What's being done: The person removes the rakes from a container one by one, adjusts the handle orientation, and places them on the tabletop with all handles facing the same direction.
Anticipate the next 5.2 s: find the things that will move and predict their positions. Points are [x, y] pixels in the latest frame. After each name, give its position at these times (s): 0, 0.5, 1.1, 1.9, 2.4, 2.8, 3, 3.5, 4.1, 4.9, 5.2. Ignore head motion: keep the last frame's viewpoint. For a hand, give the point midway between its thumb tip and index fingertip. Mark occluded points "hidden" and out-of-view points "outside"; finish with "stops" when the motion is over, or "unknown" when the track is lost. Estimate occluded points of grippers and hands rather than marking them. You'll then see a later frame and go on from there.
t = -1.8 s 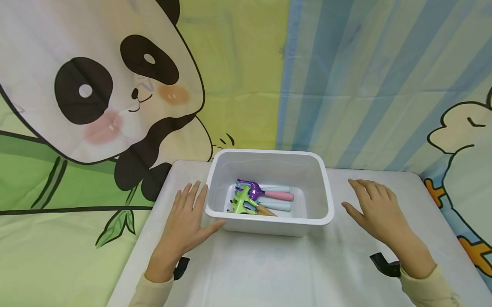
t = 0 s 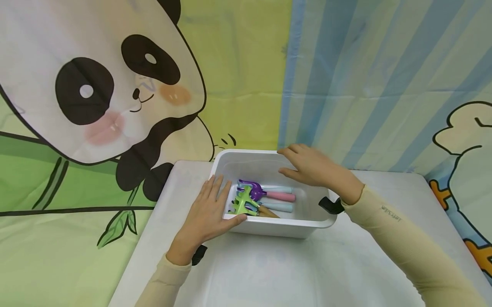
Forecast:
right hand: [278, 162] [268, 165] [261, 172] [256, 191] [257, 200] [256, 207] [256, 208] [257, 209] [259, 207] [259, 207] [259, 203]

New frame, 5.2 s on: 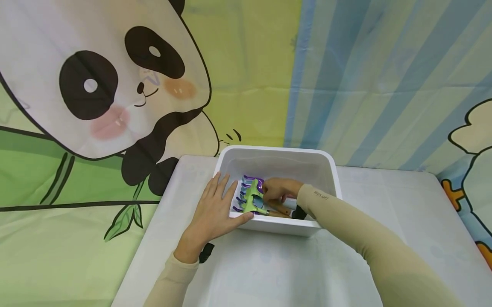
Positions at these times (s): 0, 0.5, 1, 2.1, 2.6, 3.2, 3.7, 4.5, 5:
green rake with wooden handle: [267, 200] [265, 199] [267, 199] [276, 187] [285, 180] [304, 176] [327, 172] [360, 176] [359, 186]
right hand: [264, 200] [260, 199] [262, 199] [269, 185] [279, 178] [298, 172] [321, 167] [355, 170] [356, 180]

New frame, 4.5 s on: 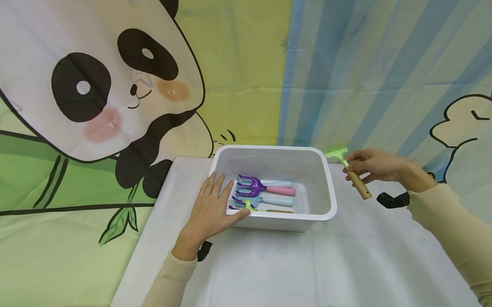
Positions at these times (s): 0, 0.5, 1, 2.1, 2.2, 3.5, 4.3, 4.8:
green rake with wooden handle: [350, 171] [349, 181] [344, 186] [341, 189] stops
right hand: [346, 165] [346, 175] [340, 184] [337, 188] [338, 187] [339, 165] [321, 149] [295, 150]

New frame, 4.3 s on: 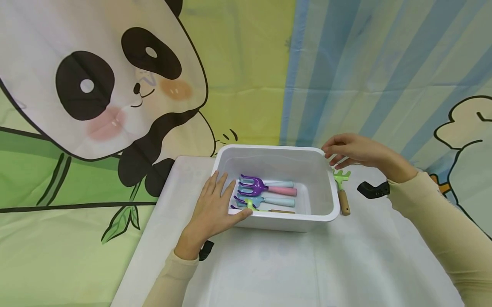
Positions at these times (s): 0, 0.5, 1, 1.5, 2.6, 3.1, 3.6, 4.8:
right hand: [324, 150] [298, 151] [278, 158] [261, 167] [255, 184] [258, 196] [259, 206] [269, 215]

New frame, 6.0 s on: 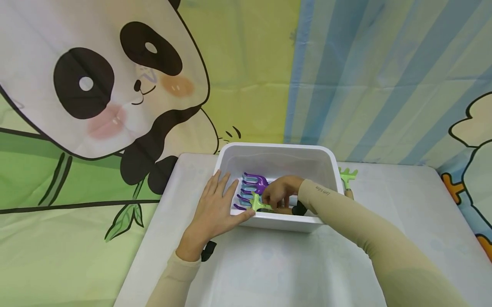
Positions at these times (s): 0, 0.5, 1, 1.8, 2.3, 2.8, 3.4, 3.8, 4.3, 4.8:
green rake with wooden handle: [274, 209] [274, 202] [274, 194] [283, 184] [289, 178] [305, 175] [335, 175] [355, 176] [371, 184] [378, 189]
right hand: [270, 211] [268, 203] [267, 194] [277, 183] [282, 175] [299, 171] [329, 169] [350, 170] [368, 176] [375, 183]

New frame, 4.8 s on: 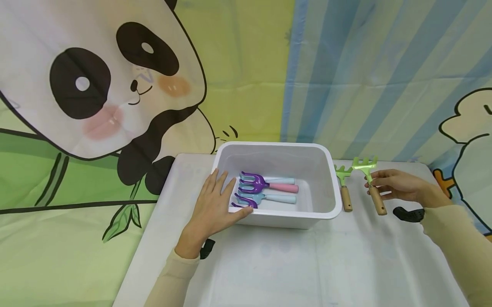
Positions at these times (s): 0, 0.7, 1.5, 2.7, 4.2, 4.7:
right hand: [369, 180] [367, 187] [368, 187] [367, 186] [336, 151] [311, 150]

